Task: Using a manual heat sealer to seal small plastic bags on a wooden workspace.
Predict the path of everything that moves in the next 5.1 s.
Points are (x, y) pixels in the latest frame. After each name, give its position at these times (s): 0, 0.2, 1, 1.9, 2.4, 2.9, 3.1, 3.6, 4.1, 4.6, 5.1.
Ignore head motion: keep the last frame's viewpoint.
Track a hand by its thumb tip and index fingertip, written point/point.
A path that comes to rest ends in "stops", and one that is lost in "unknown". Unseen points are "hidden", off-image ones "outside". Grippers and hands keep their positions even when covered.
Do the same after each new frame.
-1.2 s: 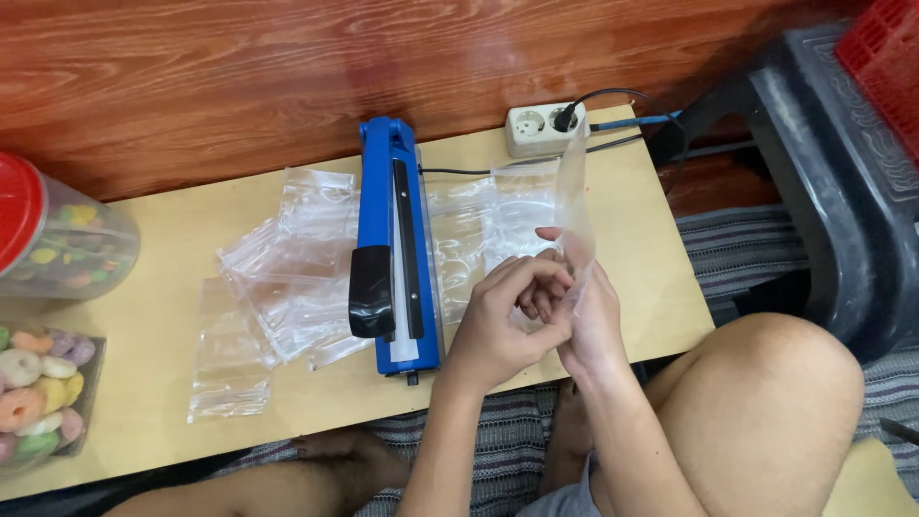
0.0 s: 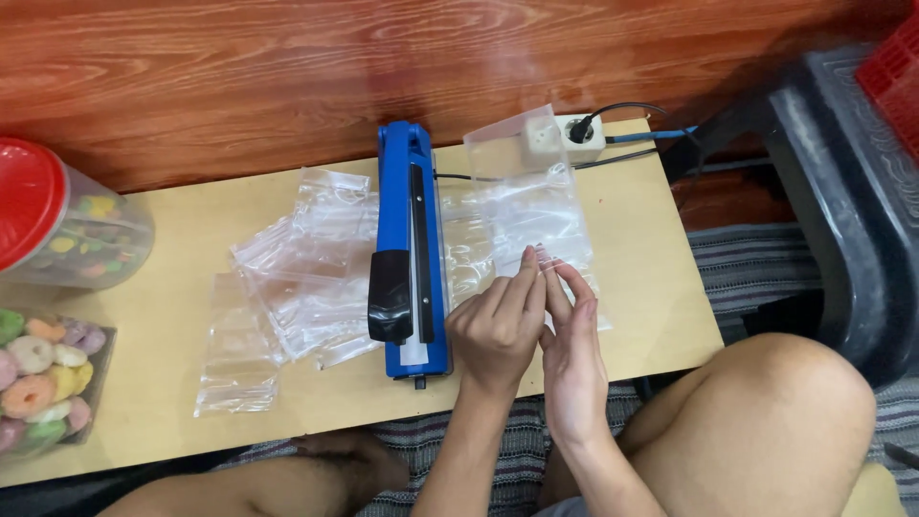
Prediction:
clear plastic zip bag: (523, 194) (542, 213) (559, 222) (518, 250) (496, 236) (534, 247) (533, 249) (529, 263) (523, 256) (556, 256) (551, 256)
left hand: (542, 264)/(532, 255) (546, 269)/(539, 257) (566, 309)/(580, 311) (529, 255)/(544, 210) (540, 234)/(520, 189) (568, 284)/(572, 235) (576, 291)/(566, 247) (486, 254)/(537, 197) (510, 244)/(523, 193) (568, 255)/(480, 191) (582, 266)/(514, 188)
right hand: (592, 303)/(556, 266) (581, 293)/(550, 247) (605, 270)/(576, 223) (608, 289)/(519, 262) (572, 320)/(573, 282) (502, 350)/(540, 257) (516, 352)/(547, 259) (653, 376)/(547, 247) (542, 398)/(533, 255) (472, 386)/(562, 253) (473, 379)/(539, 262)

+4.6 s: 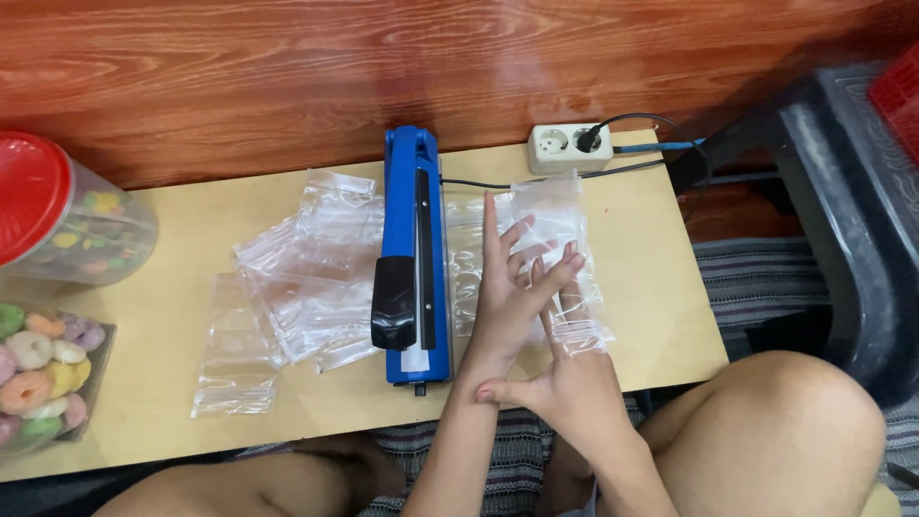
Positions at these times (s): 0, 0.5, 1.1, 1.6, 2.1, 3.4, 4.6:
clear plastic zip bag: (561, 264) (557, 264) (508, 265) (553, 295) (583, 312) (542, 325) (467, 322)
left hand: (574, 263)/(487, 196) (588, 276)/(522, 194) (507, 262)/(509, 205) (551, 293)/(564, 210) (544, 257)/(582, 248) (493, 280)/(521, 287) (327, 195)/(355, 214)
right hand: (472, 392)/(568, 262) (473, 385)/(544, 270) (780, 334)/(694, 380) (566, 300)/(561, 287) (601, 293)/(596, 295) (561, 300)/(547, 294) (472, 294)/(463, 283)

